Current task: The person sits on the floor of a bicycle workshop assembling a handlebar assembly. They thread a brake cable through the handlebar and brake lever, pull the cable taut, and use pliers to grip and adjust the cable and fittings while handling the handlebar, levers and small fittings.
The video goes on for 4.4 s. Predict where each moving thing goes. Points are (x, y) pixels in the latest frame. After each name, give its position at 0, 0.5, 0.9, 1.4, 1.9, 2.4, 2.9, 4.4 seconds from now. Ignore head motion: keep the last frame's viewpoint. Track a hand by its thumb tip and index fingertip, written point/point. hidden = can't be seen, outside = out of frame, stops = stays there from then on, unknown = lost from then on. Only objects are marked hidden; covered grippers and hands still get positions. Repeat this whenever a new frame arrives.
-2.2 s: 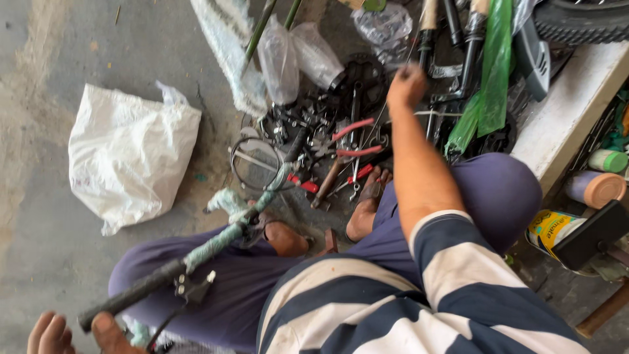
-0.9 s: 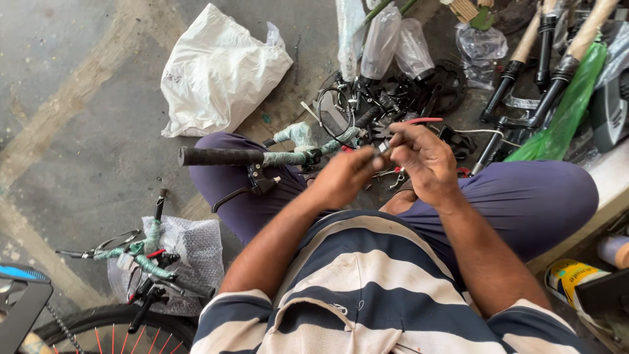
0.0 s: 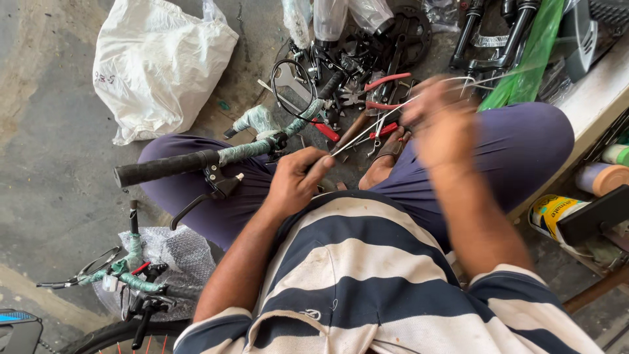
thin silver brake cable: (388, 113) (388, 103) (378, 114) (341, 84) (299, 59) (326, 63) (307, 156) (489, 105)
black cable housing: hidden hidden hidden hidden (219, 230) (183, 239) hidden (216, 218)
left hand: (330, 161)/(331, 158) (321, 158)/(324, 157) (326, 162)/(330, 160) (317, 192)/(322, 188) (164, 308)/(160, 288) (142, 304)/(120, 271) (286, 149)/(279, 125) (157, 298)/(96, 288)
right hand: (438, 82)/(419, 93) (433, 85)/(417, 86) (361, 141)/(355, 137) (312, 118)/(316, 118) (325, 67)/(328, 63) (352, 86)/(346, 80) (364, 155)/(348, 149) (394, 124)/(398, 118)

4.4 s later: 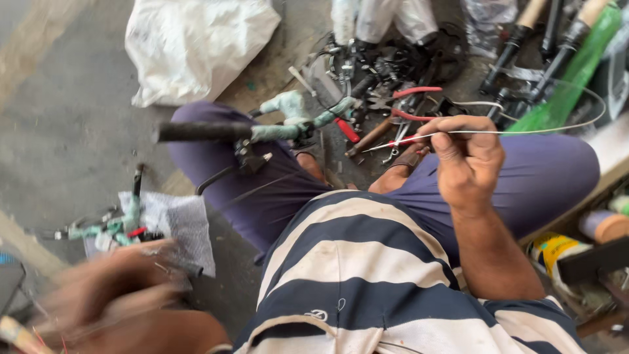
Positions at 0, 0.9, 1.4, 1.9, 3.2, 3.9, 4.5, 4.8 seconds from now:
handlebar with black grips and green wrapping: (297, 130) (297, 121) (375, 75) (403, 59) (412, 39) (445, 18) (392, 29) (401, 36)
thin silver brake cable: (541, 131) (484, 163) (467, 286) (466, 268) (488, 53) (472, 113) hidden hidden
left hand: (181, 260)/(127, 237) (271, 135)/(233, 73) (389, 112)/(345, 32) (424, 83)/outside outside outside outside outside
right hand: (437, 133)/(443, 128) (398, 161)/(413, 146) (405, 179)/(417, 189) (407, 151)/(412, 158) (414, 70)/(422, 66) (417, 82)/(434, 67) (368, 118)/(362, 117) (358, 136)/(363, 135)

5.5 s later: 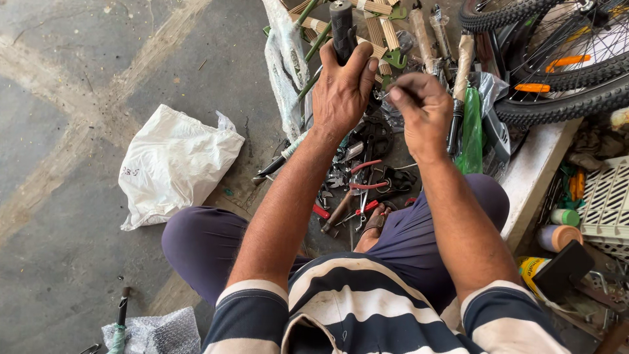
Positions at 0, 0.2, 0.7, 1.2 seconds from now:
right hand: (392, 88)/(396, 80) (392, 96)/(395, 86) (382, 107)/(387, 100) (383, 101)/(391, 92)

